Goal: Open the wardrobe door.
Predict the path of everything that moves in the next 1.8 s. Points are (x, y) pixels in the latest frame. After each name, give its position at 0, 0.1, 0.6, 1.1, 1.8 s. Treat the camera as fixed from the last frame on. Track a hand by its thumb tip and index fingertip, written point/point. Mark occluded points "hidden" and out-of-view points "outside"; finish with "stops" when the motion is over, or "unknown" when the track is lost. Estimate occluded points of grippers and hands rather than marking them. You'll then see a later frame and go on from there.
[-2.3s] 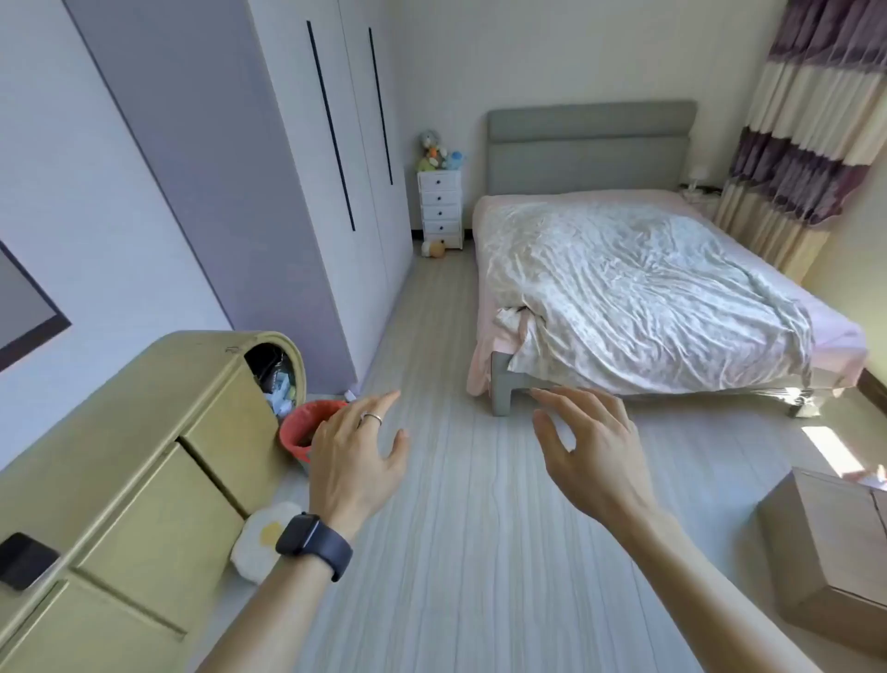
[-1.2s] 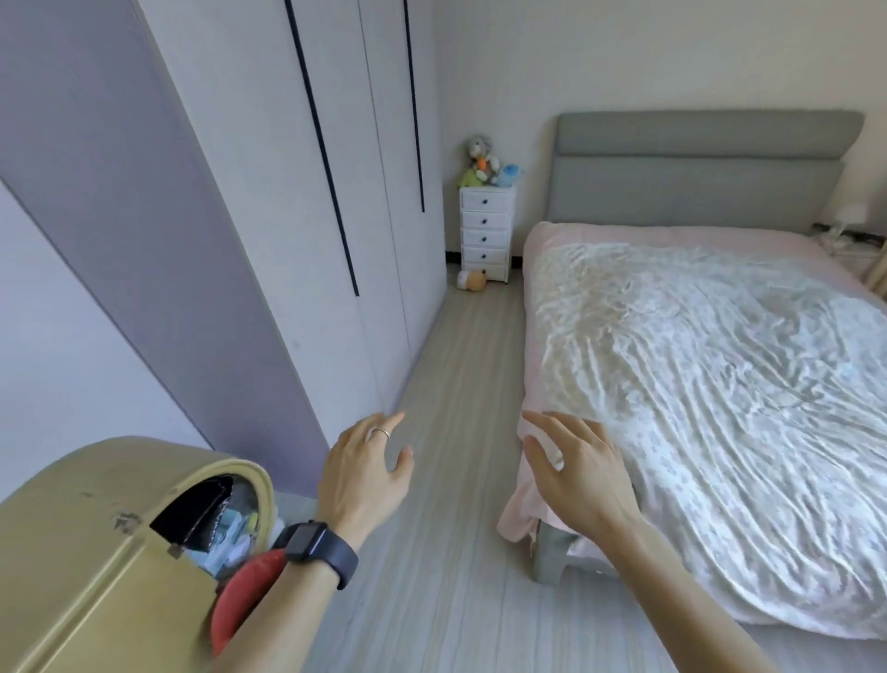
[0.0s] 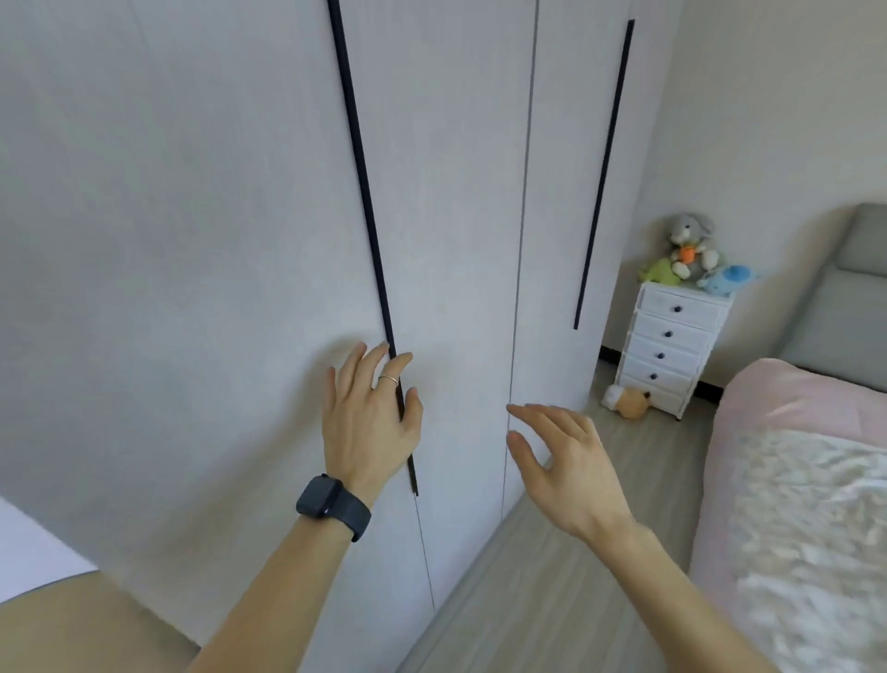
wardrobe door with long black handle: (222, 305) (222, 305) (222, 305) (166, 264) (275, 293)
left hand: (405, 390)/(401, 357) (395, 350)/(389, 320) (377, 254)/(353, 246) (373, 267)/(358, 270) (450, 305)/(435, 306)
right hand: (515, 438)/(510, 407) (491, 390)/(487, 362) (403, 254)/(402, 210) (397, 259)/(399, 212) (470, 360)/(446, 336)

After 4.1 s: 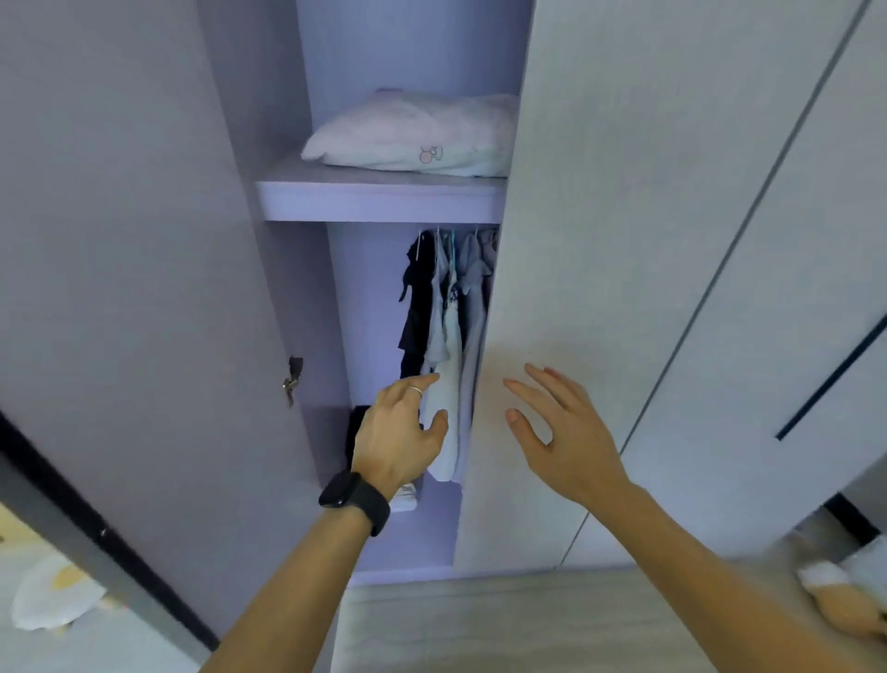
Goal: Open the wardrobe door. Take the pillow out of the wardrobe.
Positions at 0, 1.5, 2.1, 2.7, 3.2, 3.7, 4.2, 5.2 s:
plain wardrobe door: (610, 278) (640, 191) (769, 324) (851, 297) (869, 288) outside stops
pink pillow with strawberry patch: (423, 136) (423, 136) (423, 136) (423, 136) (423, 136) (423, 136) (492, 135) (556, 233)
left hand: (442, 407)/(434, 376) (533, 250)/(537, 245) (669, 363)/(723, 353) (818, 453)/(886, 389) (814, 436)/outside (601, 249)/(611, 205) (532, 141)/(530, 101) (500, 173)/(459, 131)
right hand: (514, 416)/(511, 385) (580, 267)/(622, 214) (675, 433)/(732, 390) outside outside (673, 299)/(697, 268) (632, 126)/(650, 106) (588, 160)/(587, 176)

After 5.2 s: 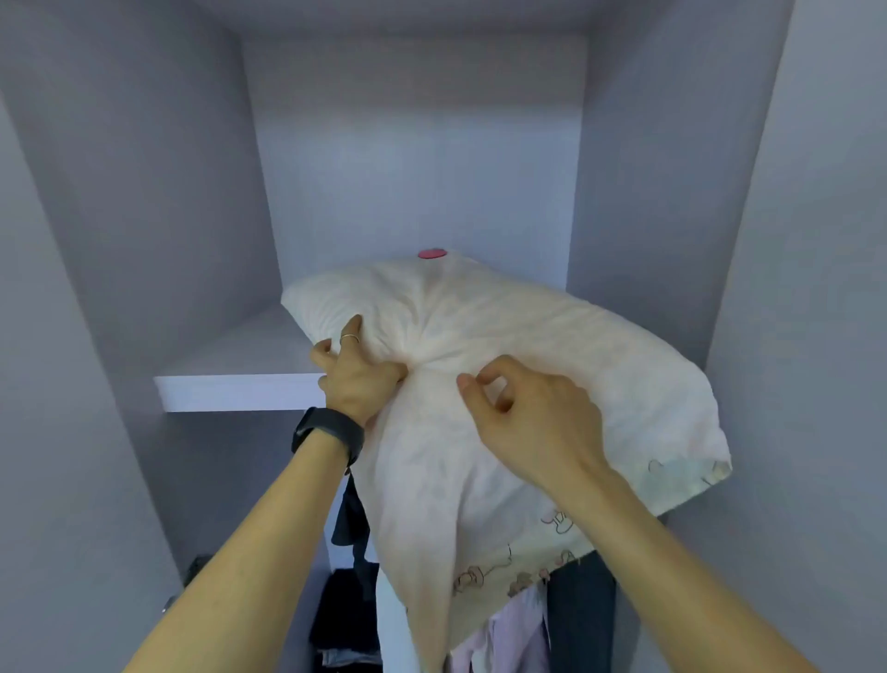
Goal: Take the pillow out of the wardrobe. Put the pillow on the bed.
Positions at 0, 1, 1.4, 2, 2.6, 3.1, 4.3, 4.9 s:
pink pillow with strawberry patch: (492, 416) (425, 378) (320, 296) hidden hidden hidden hidden hidden
left hand: (401, 366)/(360, 321) (380, 281)/(310, 246) (169, 270)/outside unknown
right hand: (464, 376)/(480, 383) (475, 307)/(557, 269) (399, 292)/(500, 231) outside/(143, 166) unknown

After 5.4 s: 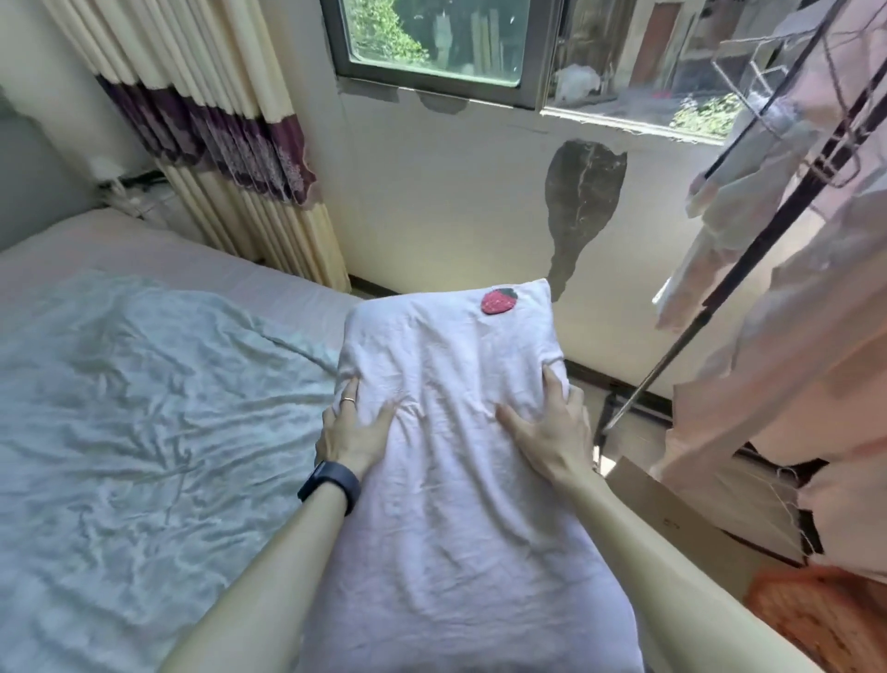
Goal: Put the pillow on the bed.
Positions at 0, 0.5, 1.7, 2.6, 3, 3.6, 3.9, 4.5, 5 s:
pink pillow with strawberry patch: (457, 479) (413, 324) (348, 157) (174, 132) (102, 135) (48, 154) (30, 171) (6, 214) (26, 238)
left hand: (391, 395)/(353, 376) (353, 282)/(320, 279) (289, 145)/(261, 158) (102, 112)/(72, 127) (51, 125)/(10, 140) (8, 155)/outside (2, 175)/outside outside (37, 230)/(20, 244)
right hand: (499, 404)/(545, 364) (432, 269)/(458, 247) (331, 121)/(325, 109) (144, 101)/(136, 95) (71, 109)/(57, 101) (12, 139)/outside outside outside (34, 229)/(13, 236)

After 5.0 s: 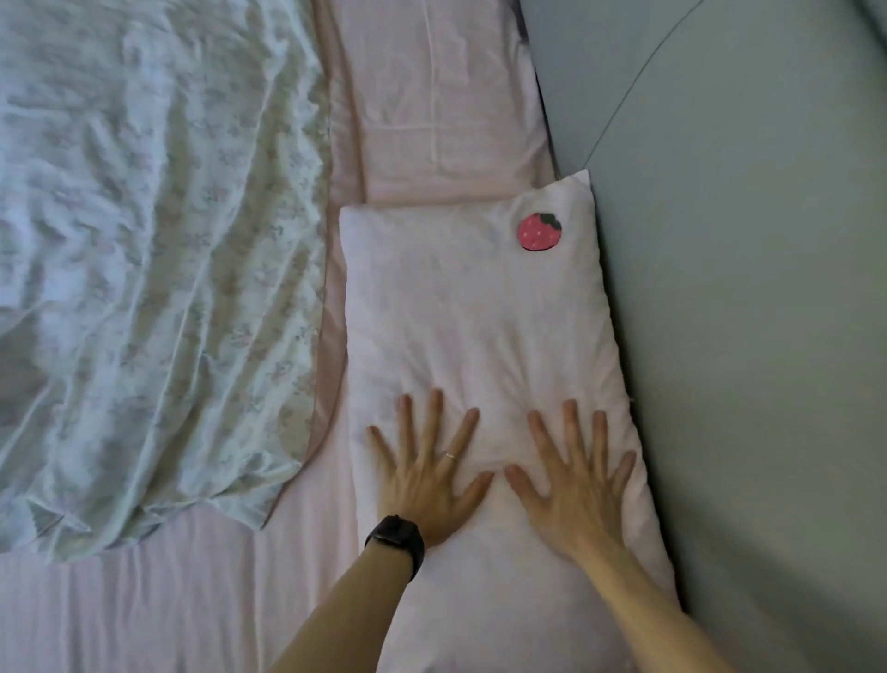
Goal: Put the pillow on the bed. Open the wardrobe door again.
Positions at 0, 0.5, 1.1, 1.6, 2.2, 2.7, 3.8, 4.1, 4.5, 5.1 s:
pink pillow with strawberry patch: (492, 430) (432, 333) stops
left hand: (488, 468)/(468, 408) (483, 573)/(448, 490) (189, 570)/(200, 500) unknown
right hand: (511, 466)/(538, 412) (528, 565)/(575, 514) (313, 579)/(350, 523) unknown

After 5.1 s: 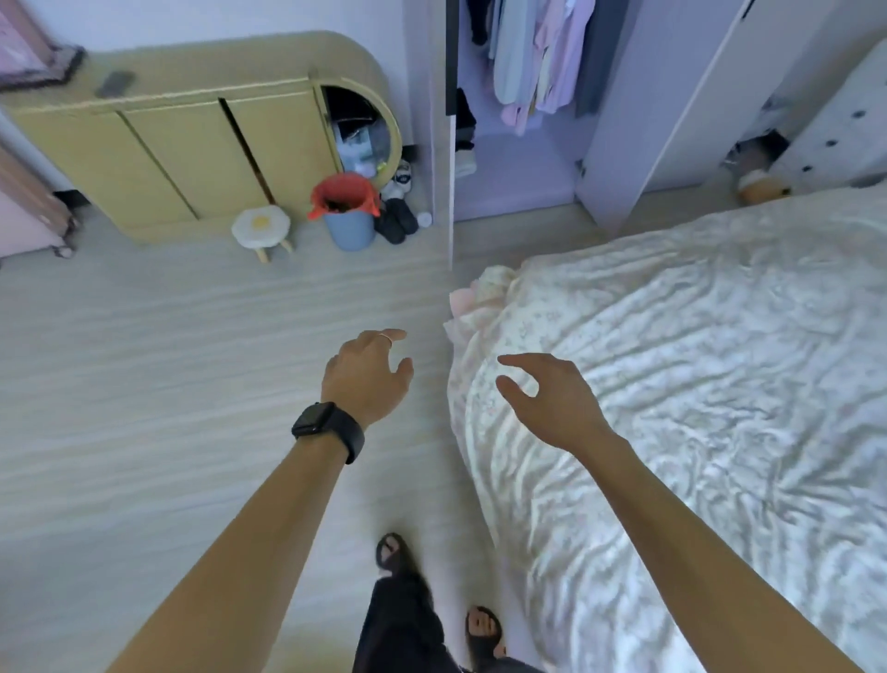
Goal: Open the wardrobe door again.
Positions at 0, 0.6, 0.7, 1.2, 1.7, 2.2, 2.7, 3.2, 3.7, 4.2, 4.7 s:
wardrobe door with long black handle: (721, 104) (721, 104) (721, 104) (721, 104) (721, 104) (721, 104) (721, 104) (721, 104) (721, 104) outside outside
left hand: (405, 358)/(401, 334) (449, 147)/(457, 139) (468, 125)/(476, 117) (579, 50)/(589, 47) (683, 30)/(697, 30) outside outside outside outside outside outside
right hand: (501, 378)/(499, 359) (515, 196)/(524, 191) (526, 181)/(535, 176) (605, 93)/(620, 93) (701, 47)/(717, 48) outside outside outside outside outside outside

